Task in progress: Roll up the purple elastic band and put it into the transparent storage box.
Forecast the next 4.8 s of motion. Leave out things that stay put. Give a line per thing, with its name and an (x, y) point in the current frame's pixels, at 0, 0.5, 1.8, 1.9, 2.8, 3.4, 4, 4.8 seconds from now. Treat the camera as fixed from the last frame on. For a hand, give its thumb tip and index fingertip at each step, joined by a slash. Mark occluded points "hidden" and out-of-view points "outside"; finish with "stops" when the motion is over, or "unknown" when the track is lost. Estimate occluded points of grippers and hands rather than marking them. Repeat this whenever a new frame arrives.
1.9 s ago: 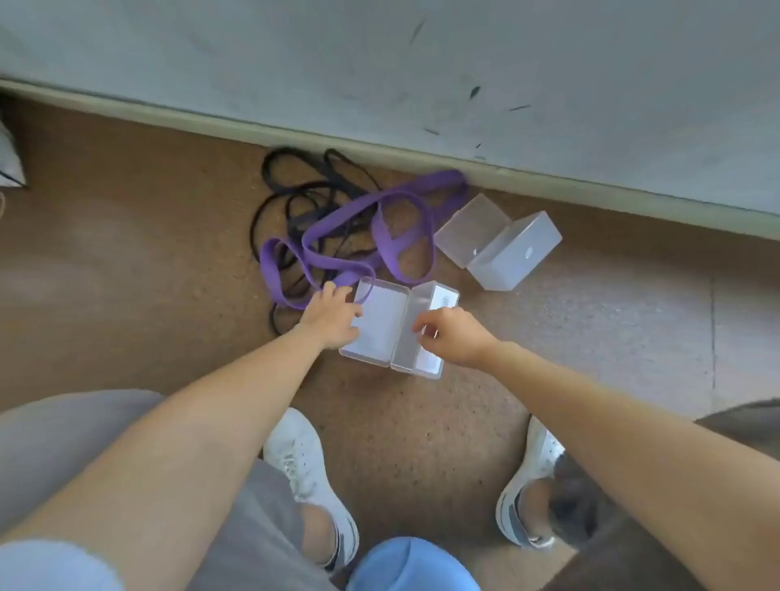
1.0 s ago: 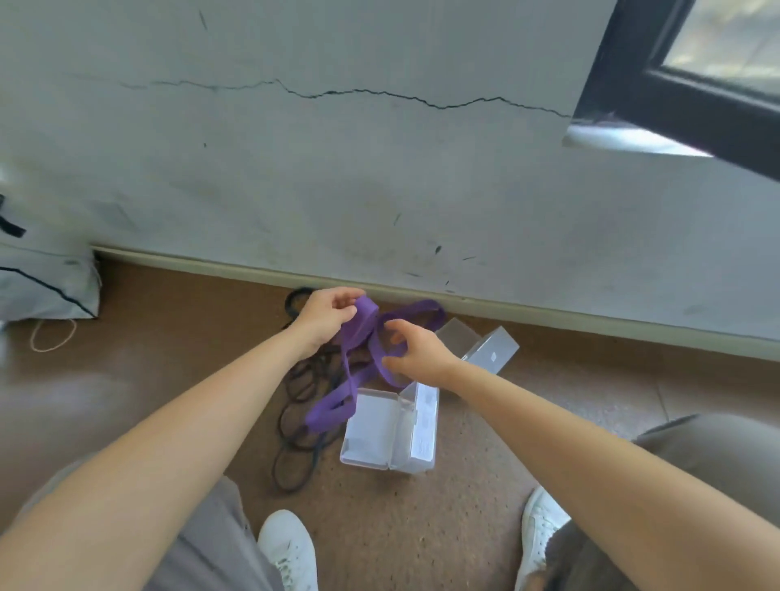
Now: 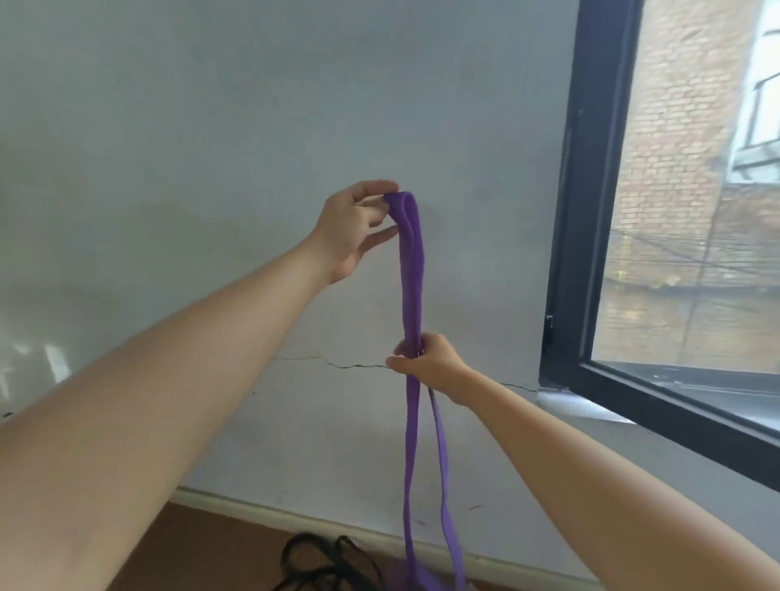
purple elastic band: (413, 335) (466, 291) (415, 369) (407, 362) (382, 540) (394, 488) (390, 499) (407, 503)
left hand: (383, 218)/(398, 194) (287, 241)/(306, 210) (413, 401)/(414, 384) (407, 387)/(405, 367) (383, 456)/(395, 437) (389, 452)/(386, 435) (395, 406)/(390, 401) (389, 405)/(396, 396)
right hand: (389, 360)/(401, 357) (440, 275)/(447, 267) (524, 344)/(527, 323) (518, 376)/(522, 358) (410, 490)/(410, 457) (404, 465)/(405, 452) (391, 453)/(389, 435) (399, 421)/(393, 420)

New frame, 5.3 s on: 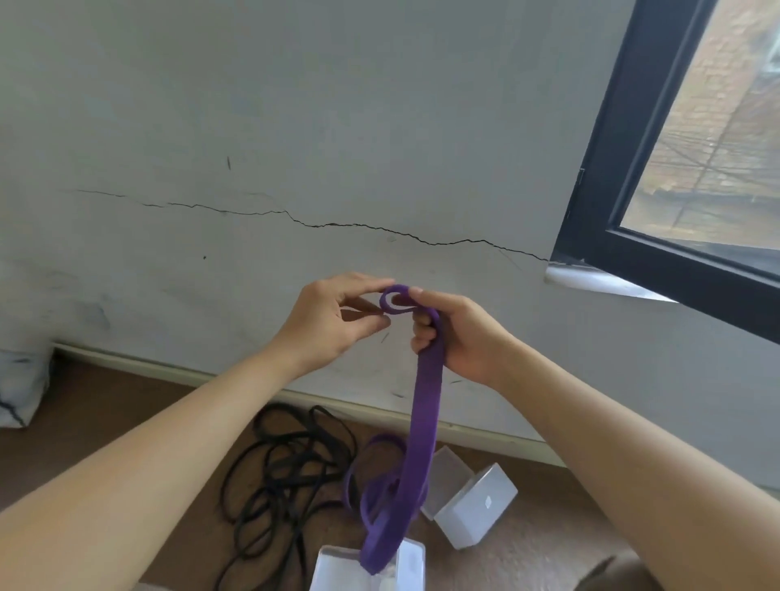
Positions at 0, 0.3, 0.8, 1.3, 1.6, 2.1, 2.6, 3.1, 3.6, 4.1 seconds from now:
purple elastic band: (424, 396) (408, 407) (400, 405) (397, 388) (410, 390) (411, 404) (418, 393) (418, 393) (411, 394) (429, 426)
left hand: (383, 322)/(393, 283) (391, 313)/(391, 299) (397, 294)/(393, 283) (393, 292)/(390, 279) (403, 312)/(406, 292) (396, 316)/(411, 288) (397, 308)/(407, 293) (414, 309)/(414, 289) (408, 313)/(424, 307) (398, 358)/(407, 350)
right hand: (405, 297)/(393, 310) (399, 320)/(384, 330) (408, 311)/(394, 304) (406, 287)/(385, 296) (413, 293)/(397, 304) (406, 303)/(384, 317) (410, 308)/(393, 320) (403, 310)/(409, 308) (415, 291)/(387, 323) (386, 314)/(387, 381)

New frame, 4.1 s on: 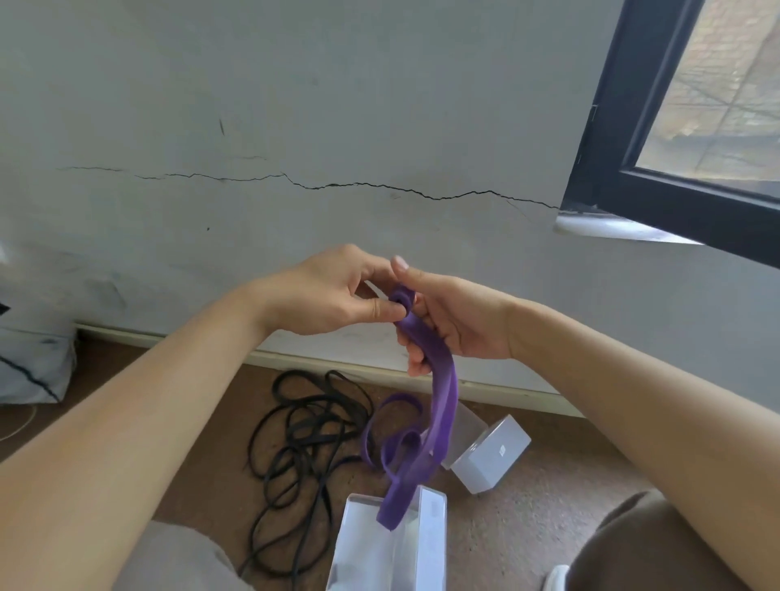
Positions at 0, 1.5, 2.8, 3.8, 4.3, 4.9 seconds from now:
purple elastic band: (439, 372) (413, 282) (398, 322) (378, 138) (386, 145) (396, 208)
left hand: (405, 307)/(414, 300) (396, 219)/(434, 248) (408, 276)/(431, 267) (391, 35)/(405, 33) (388, 71)/(401, 73) (415, 135)/(429, 132)
right hand: (390, 262)/(395, 331) (444, 208)/(413, 211) (410, 286)/(410, 261) (405, 71)/(422, 36) (397, 86)/(417, 58) (395, 173)/(432, 126)

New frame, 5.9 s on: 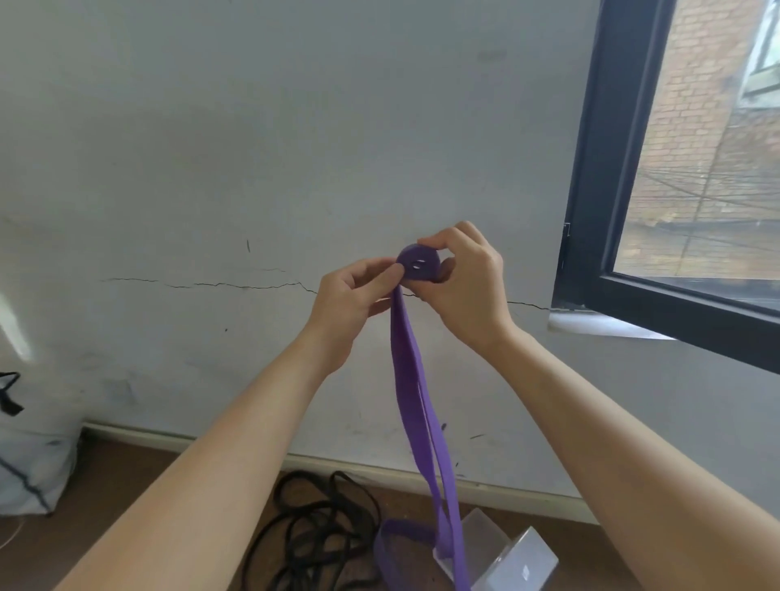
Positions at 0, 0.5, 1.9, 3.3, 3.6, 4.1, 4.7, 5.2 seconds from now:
purple elastic band: (406, 323) (395, 327) (419, 314) (417, 310) (418, 298) (416, 293) (407, 292) (423, 305)
left hand: (398, 271)/(403, 265) (407, 280)/(415, 280) (419, 282)/(422, 272) (382, 252)/(411, 248) (374, 239)/(393, 255) (411, 258)/(412, 255) (396, 260)/(406, 254) (423, 274)/(418, 263)
right hand: (400, 278)/(419, 249) (402, 294)/(419, 266) (438, 255)/(424, 274) (427, 266)/(392, 292) (413, 270)/(405, 255) (408, 292)/(417, 237) (419, 279)/(413, 267) (429, 286)/(422, 279)

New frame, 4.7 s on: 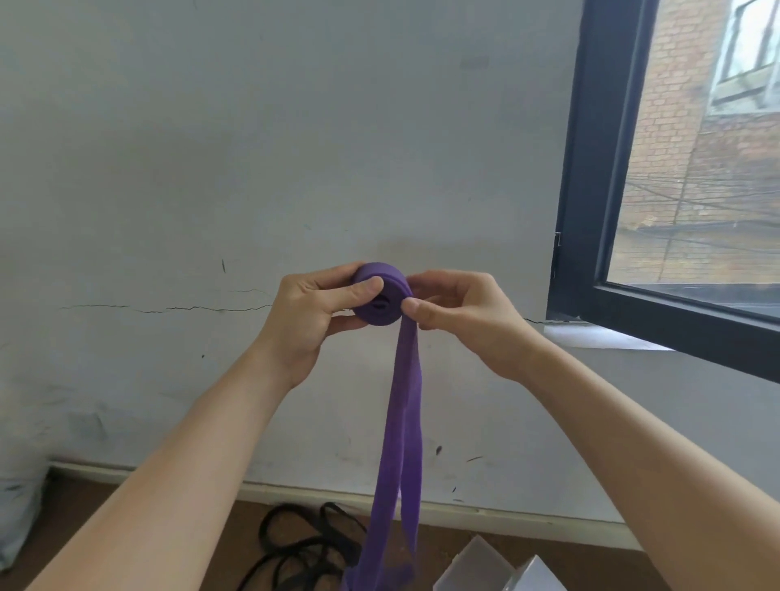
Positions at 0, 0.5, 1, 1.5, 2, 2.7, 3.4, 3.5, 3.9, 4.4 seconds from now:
purple elastic band: (392, 317) (411, 331) (405, 306) (412, 323) (403, 325) (404, 273) (412, 317) (407, 322) (395, 287) (402, 274)
left hand: (378, 283)/(389, 275) (409, 297)/(404, 284) (382, 262)/(395, 264) (407, 307)/(406, 269) (390, 301)/(393, 286) (377, 266)/(399, 257) (412, 314)/(409, 286) (406, 320)/(403, 296) (380, 277)/(391, 271) (394, 265)/(411, 257)
right hand: (405, 302)/(398, 288) (416, 309)/(409, 301) (414, 301)/(405, 287) (418, 307)/(405, 297) (413, 318)/(407, 291) (418, 274)/(408, 271) (422, 307)/(413, 304) (416, 311)/(407, 306) (410, 302)/(407, 290) (418, 271)/(406, 269)

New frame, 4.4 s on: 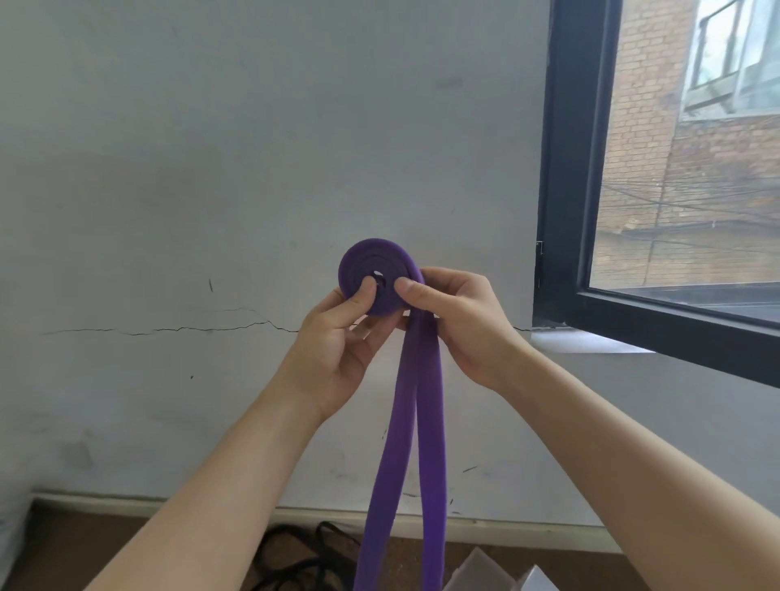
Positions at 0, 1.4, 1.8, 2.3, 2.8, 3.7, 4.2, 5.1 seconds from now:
purple elastic band: (384, 290) (356, 298) (348, 296) (353, 308) (375, 304) (384, 337) (391, 324) (368, 307)
left hand: (375, 282)/(393, 273) (334, 272)/(336, 251) (328, 275)/(329, 260) (332, 289)/(334, 278) (351, 295)/(373, 289) (366, 311)/(376, 314) (368, 304)/(381, 304) (342, 305)/(360, 292)
right hand: (400, 287)/(388, 284) (368, 341)/(378, 352) (391, 331)/(419, 337) (376, 360)/(402, 365) (385, 312)/(392, 327) (389, 340)/(395, 347) (410, 299)/(393, 323) (394, 300)/(387, 295)

